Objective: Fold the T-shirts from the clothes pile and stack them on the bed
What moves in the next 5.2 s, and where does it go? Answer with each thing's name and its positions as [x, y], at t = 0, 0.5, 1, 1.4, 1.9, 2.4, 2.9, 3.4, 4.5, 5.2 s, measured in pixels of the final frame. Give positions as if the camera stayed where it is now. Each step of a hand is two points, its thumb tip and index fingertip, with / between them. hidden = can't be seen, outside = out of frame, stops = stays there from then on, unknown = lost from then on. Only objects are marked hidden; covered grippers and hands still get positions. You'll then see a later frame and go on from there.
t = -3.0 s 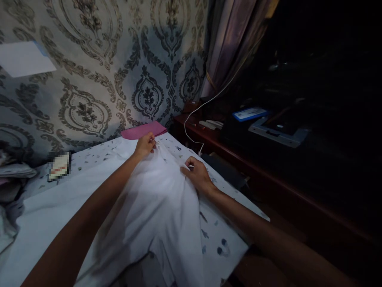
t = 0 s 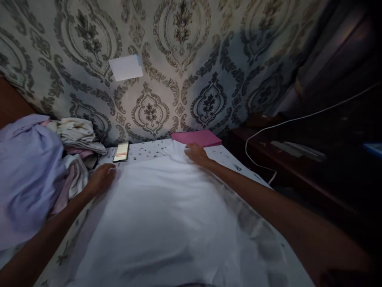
white T-shirt: [167, 215] [162, 204] [166, 207] [171, 210] [171, 210] [171, 210] [169, 204] [156, 201] [153, 222] [162, 220]
left hand: [115, 172]/[116, 170] [113, 168]/[112, 169] [123, 178]/[123, 169] [125, 200]/[124, 187] [135, 198]/[134, 184] [107, 179]/[105, 171] [105, 168]/[106, 166] [102, 170]/[102, 162] outside outside
right hand: [187, 151]/[185, 149] [181, 138]/[180, 138] [193, 143]/[193, 141] [203, 156]/[205, 156] [195, 158]/[193, 155] [197, 164]/[196, 159] [118, 207]/[115, 202] [95, 196]/[93, 195] outside outside

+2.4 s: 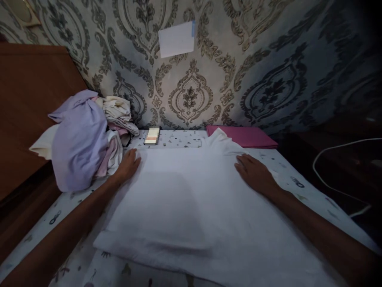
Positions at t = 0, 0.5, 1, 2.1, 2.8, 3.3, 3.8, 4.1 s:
white T-shirt: [206, 203] [206, 200] [192, 193] [185, 214] [192, 213] [193, 220] [189, 228] [195, 218]
left hand: [139, 158]/[136, 150] [138, 148]/[138, 146] [136, 149]/[136, 141] outside [101, 256]/[82, 261] [93, 258]/[81, 252] [94, 245]/[94, 237] [118, 199]/[115, 199]
right hand: [237, 164]/[235, 158] [147, 186]/[145, 180] [128, 170]/[126, 169] outside outside outside outside/[98, 284] outside

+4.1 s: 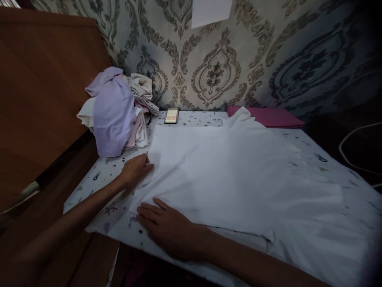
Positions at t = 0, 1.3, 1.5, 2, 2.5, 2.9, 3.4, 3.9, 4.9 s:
white T-shirt: [227, 175] [229, 177] [229, 177] [228, 175] [225, 171] [221, 170] [221, 170] [215, 171] [215, 173]
left hand: [150, 164]/[147, 165] [175, 191]/[180, 177] [156, 177]/[157, 166] [161, 133]/[158, 131] [165, 133]/[166, 127] [173, 138]/[175, 132] [178, 215]/[194, 202] [235, 215]/[250, 209] [295, 216]/[294, 198]
right hand: [148, 235]/[136, 220] [144, 241]/[134, 235] [143, 245]/[135, 237] [137, 224]/[132, 207] [137, 229]/[130, 209] [136, 228]/[132, 208] [208, 256]/[195, 240] outside outside/[368, 244]

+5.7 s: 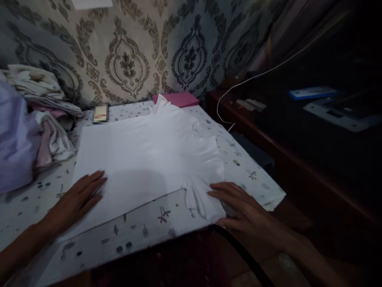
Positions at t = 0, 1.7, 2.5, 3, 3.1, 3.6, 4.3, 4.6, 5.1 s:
white T-shirt: [146, 158] [146, 154] [152, 164] [154, 167] [154, 167] [155, 166] [152, 165] [147, 164] [147, 162]
right hand: [219, 221]/[210, 196] [172, 88]/[177, 93] [196, 111]/[196, 118] [199, 118]/[197, 120] [200, 116]/[198, 117] [195, 117]/[193, 118] [195, 115]/[193, 117] [190, 121]/[188, 122] [195, 117]/[192, 121]

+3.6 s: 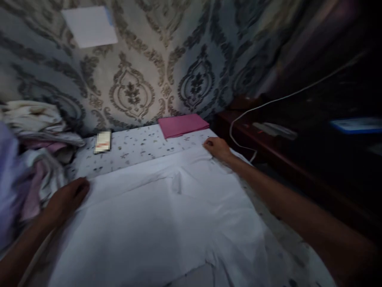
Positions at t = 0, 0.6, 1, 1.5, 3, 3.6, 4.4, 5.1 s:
white T-shirt: [161, 214] [158, 215] [151, 213] [152, 212] [153, 217] [157, 220] [148, 217] [153, 221]
left hand: [87, 188]/[86, 190] [101, 183]/[104, 179] [195, 204]/[201, 199] [196, 191]/[199, 194] [166, 178]/[164, 179] [164, 194]/[169, 199] [159, 286]/[171, 284] outside
right hand: [205, 146]/[203, 147] [207, 146]/[204, 148] [202, 155]/[199, 155] [207, 149]/[203, 152] [185, 194]/[178, 190] [196, 204]/[192, 206] [270, 225]/[257, 220] [259, 201]/[242, 201]

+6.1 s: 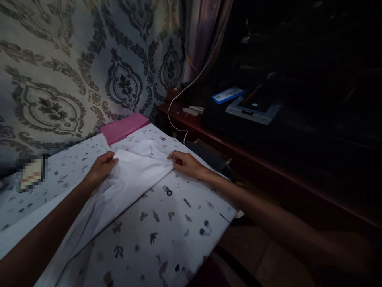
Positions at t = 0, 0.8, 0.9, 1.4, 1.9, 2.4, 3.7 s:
white T-shirt: [104, 198] [96, 206] [90, 207] [87, 209] [96, 201] [93, 204] [103, 199]
left hand: [120, 160]/[117, 161] [114, 176]/[111, 171] [110, 175]/[109, 169] [113, 214]/[118, 200] outside outside outside
right hand: [175, 165]/[168, 161] [175, 168]/[166, 160] [176, 167]/[167, 160] [177, 168]/[175, 169] [127, 167]/[123, 164] [126, 160]/[131, 155] [61, 278]/[58, 278]

